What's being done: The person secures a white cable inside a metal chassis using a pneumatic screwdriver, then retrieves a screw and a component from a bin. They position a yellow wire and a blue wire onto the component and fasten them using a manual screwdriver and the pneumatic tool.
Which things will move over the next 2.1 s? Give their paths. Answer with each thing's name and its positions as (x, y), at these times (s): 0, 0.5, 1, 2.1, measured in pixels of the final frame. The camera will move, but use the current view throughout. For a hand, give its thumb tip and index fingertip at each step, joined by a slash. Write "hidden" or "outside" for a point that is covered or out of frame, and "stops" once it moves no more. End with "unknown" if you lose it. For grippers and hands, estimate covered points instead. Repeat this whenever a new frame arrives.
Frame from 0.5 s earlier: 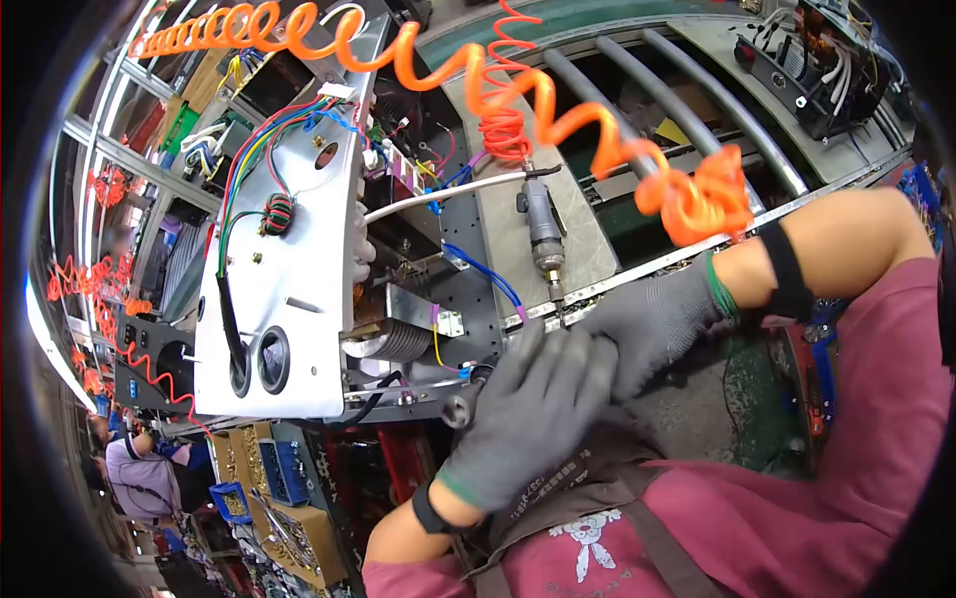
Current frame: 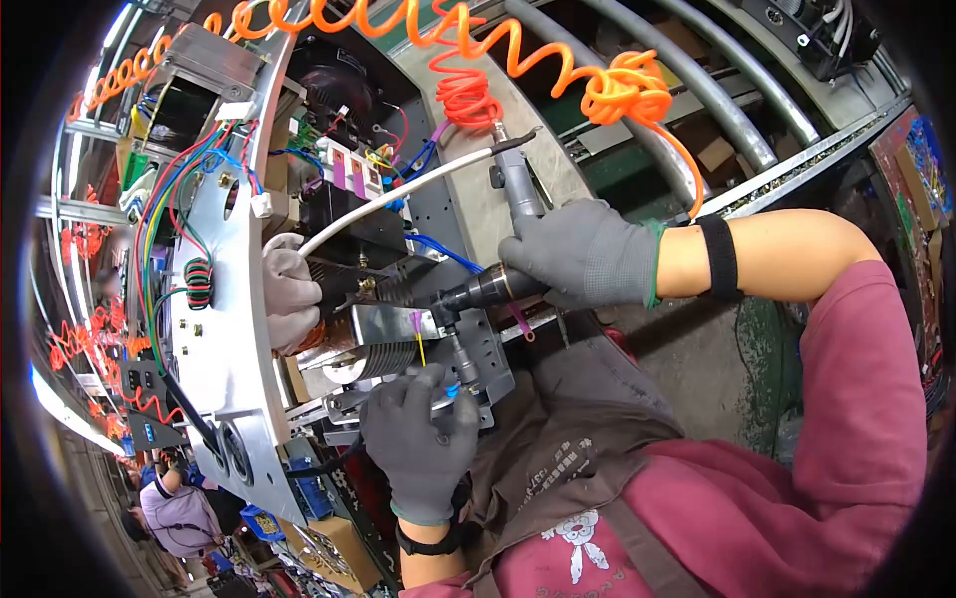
black pneumatic ratchet wrench: (500, 286) (479, 285) (491, 296) (490, 298)
right hand: (557, 283)/(536, 254) (527, 272)/(513, 251) (544, 293)/(531, 270) (542, 291)/(523, 271)

